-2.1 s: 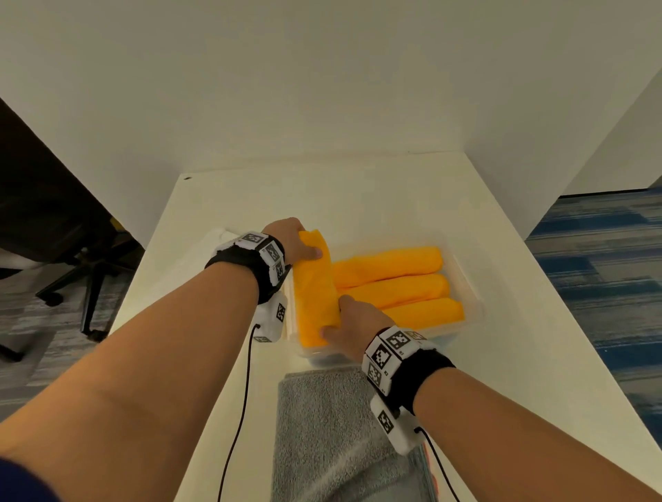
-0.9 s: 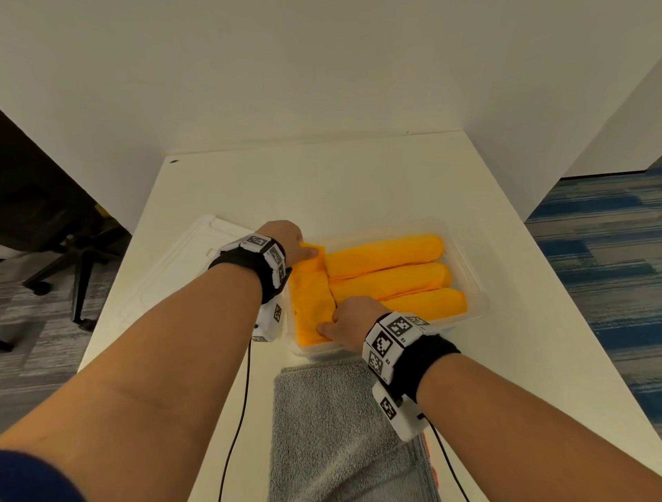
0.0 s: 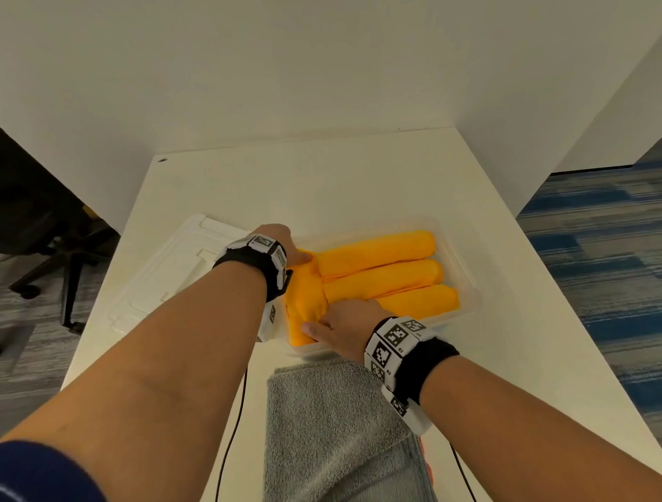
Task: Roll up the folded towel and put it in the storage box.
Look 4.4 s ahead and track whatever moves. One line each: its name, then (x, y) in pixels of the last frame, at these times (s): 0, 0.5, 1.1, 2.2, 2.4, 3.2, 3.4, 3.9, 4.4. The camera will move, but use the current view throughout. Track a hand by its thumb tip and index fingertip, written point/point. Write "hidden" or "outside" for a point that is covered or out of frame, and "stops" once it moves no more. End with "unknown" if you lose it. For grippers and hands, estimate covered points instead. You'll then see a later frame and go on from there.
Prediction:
rolled yellow towel: (306, 297) (302, 293) (303, 281) stops
gray towel: (341, 440) (341, 440) (341, 440) (339, 432) (338, 427) (338, 424) (338, 423) (335, 423) (340, 427)
left hand: (310, 252)/(282, 246) (287, 259)/(260, 293) (268, 318)/(270, 323) (287, 386)/(277, 381) (279, 388)/(272, 375) (276, 389)/(272, 369) (276, 389)/(271, 368) (276, 386)/(271, 370) (286, 390)/(280, 372)
right hand: (302, 323)/(338, 343) (308, 320)/(334, 345) (326, 375)/(327, 347) (373, 377)/(382, 358) (388, 375)/(405, 380) (385, 414)/(416, 426) (378, 418)/(406, 434) (380, 449)/(405, 459) (410, 457)/(436, 446)

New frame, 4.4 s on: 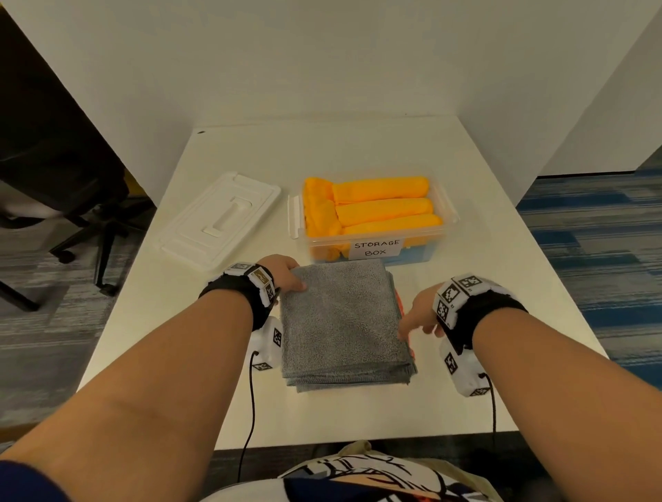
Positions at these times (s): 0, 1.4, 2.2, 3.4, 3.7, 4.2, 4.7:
gray towel: (343, 319) (337, 310) (339, 302) (342, 298) (352, 253) (387, 205) (399, 199)
left hand: (304, 285)/(298, 277) (310, 296)/(308, 278) (317, 321)/(317, 301) (315, 314)/(322, 287) (331, 273)/(338, 247) (360, 226)/(354, 209) (364, 225)/(356, 224)
right hand: (396, 329)/(418, 328) (363, 289)/(354, 281) (361, 297)/(353, 284) (355, 316)/(357, 297) (370, 262)/(372, 242) (410, 216)/(406, 203) (410, 212)/(412, 198)

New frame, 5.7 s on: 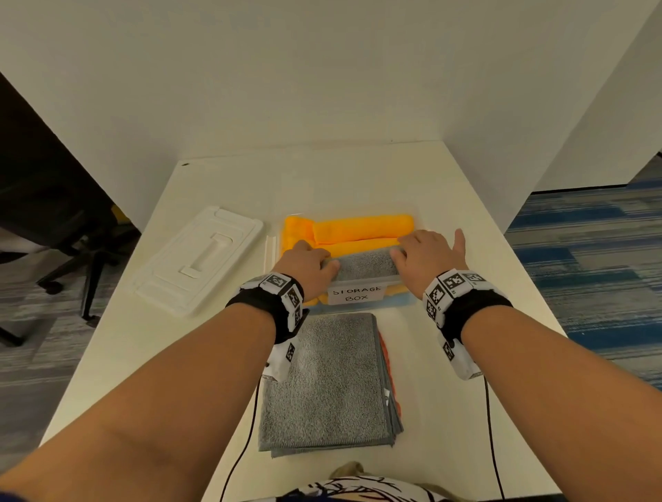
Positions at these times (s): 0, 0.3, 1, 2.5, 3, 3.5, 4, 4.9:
gray towel: (328, 380) (328, 380) (324, 378) (318, 355) (319, 361) (321, 350) (320, 352) (331, 299)
left hand: (334, 260)/(327, 259) (315, 265)/(306, 266) (283, 336)/(277, 319) (287, 364)/(284, 353) (292, 372)/(294, 346) (302, 367)/(298, 347) (298, 366)/(296, 347) (309, 313)/(315, 288)
right hand: (399, 246)/(399, 247) (374, 268)/(373, 260) (341, 330)/(340, 306) (345, 355)/(342, 355) (338, 368)/(340, 346) (342, 350)/(338, 328) (343, 361)/(340, 336) (347, 312)/(349, 287)

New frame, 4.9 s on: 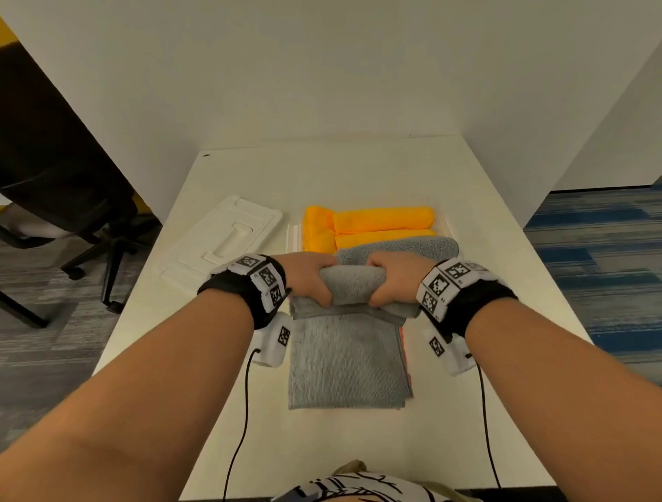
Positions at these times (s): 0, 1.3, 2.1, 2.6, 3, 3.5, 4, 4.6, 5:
gray towel: (352, 287) (386, 234) (374, 232) (386, 225) stops
gray towel: (348, 361) (348, 361) (348, 361) (348, 361) (348, 361) (344, 350) (342, 352) (341, 342) (350, 364)
left hand: (331, 298)/(337, 275) (370, 238)/(369, 221) (344, 233)/(335, 223) (310, 299)/(309, 299) (303, 304)/(300, 285) (300, 314)/(298, 301) (307, 324)/(320, 308) (305, 306)/(305, 311) (308, 334)/(298, 320)
right hand: (368, 299)/(370, 275) (411, 233)/(408, 230) (398, 224)/(397, 216) (354, 296)/(356, 292) (351, 306)/(352, 289) (361, 313)/(359, 300) (341, 325)/(342, 313) (361, 299)/(368, 291) (389, 360)/(402, 348)

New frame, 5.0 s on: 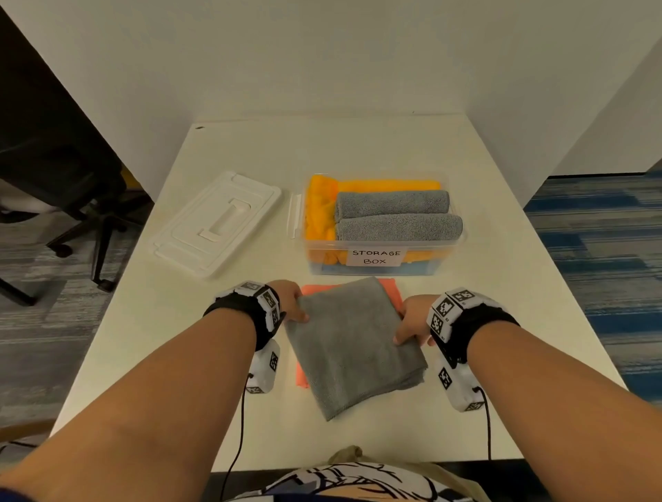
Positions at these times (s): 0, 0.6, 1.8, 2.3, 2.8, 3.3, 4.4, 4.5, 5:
gray towel: (355, 343) (350, 339) (348, 330) (350, 332) (350, 343) (349, 345) stops
left hand: (310, 313)/(300, 299) (311, 302)/(315, 290) (317, 285)/(314, 287) (297, 294)/(292, 288) (288, 305)/(301, 308) (315, 324)/(310, 303) (315, 331)/(311, 319) (318, 334)/(312, 323) (330, 344)/(330, 321)
right hand: (392, 340)/(404, 328) (365, 289)/(361, 268) (380, 288)/(395, 284) (392, 283)/(387, 279) (387, 310)/(384, 311) (376, 311)/(373, 295) (360, 331)/(375, 323) (361, 335)/(375, 325) (361, 333)/(356, 318)

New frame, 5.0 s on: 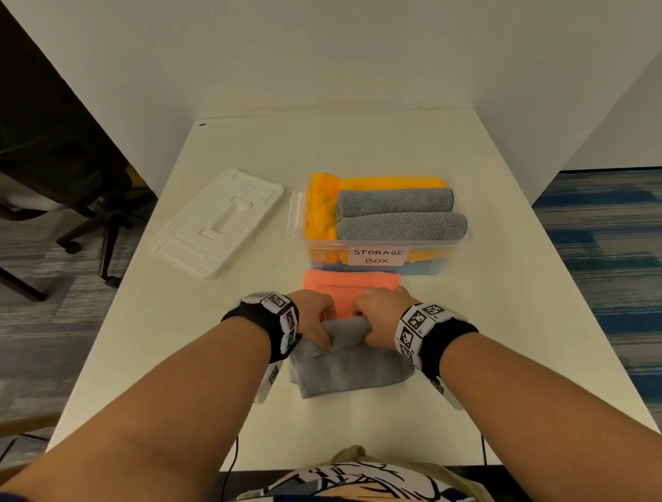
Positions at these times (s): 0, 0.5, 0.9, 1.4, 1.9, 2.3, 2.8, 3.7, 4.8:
gray towel: (349, 350) (347, 339) (345, 324) (348, 296) (375, 209) (393, 168) (395, 181) (392, 183) (387, 189)
left hand: (331, 344)/(330, 321) (328, 341)/(330, 326) (324, 326)/(321, 307) (324, 294)/(323, 274) (345, 213)/(353, 197) (365, 172)/(366, 161) (366, 190)/(364, 177) (365, 190)/(358, 181) (356, 190)/(338, 191)
right hand: (362, 334)/(357, 318) (364, 330)/(361, 319) (366, 314)/(362, 298) (364, 305)/(367, 278) (396, 211)/(392, 193) (411, 165)/(409, 154) (431, 175)/(413, 167) (421, 183)/(420, 183) (427, 191)/(421, 198)

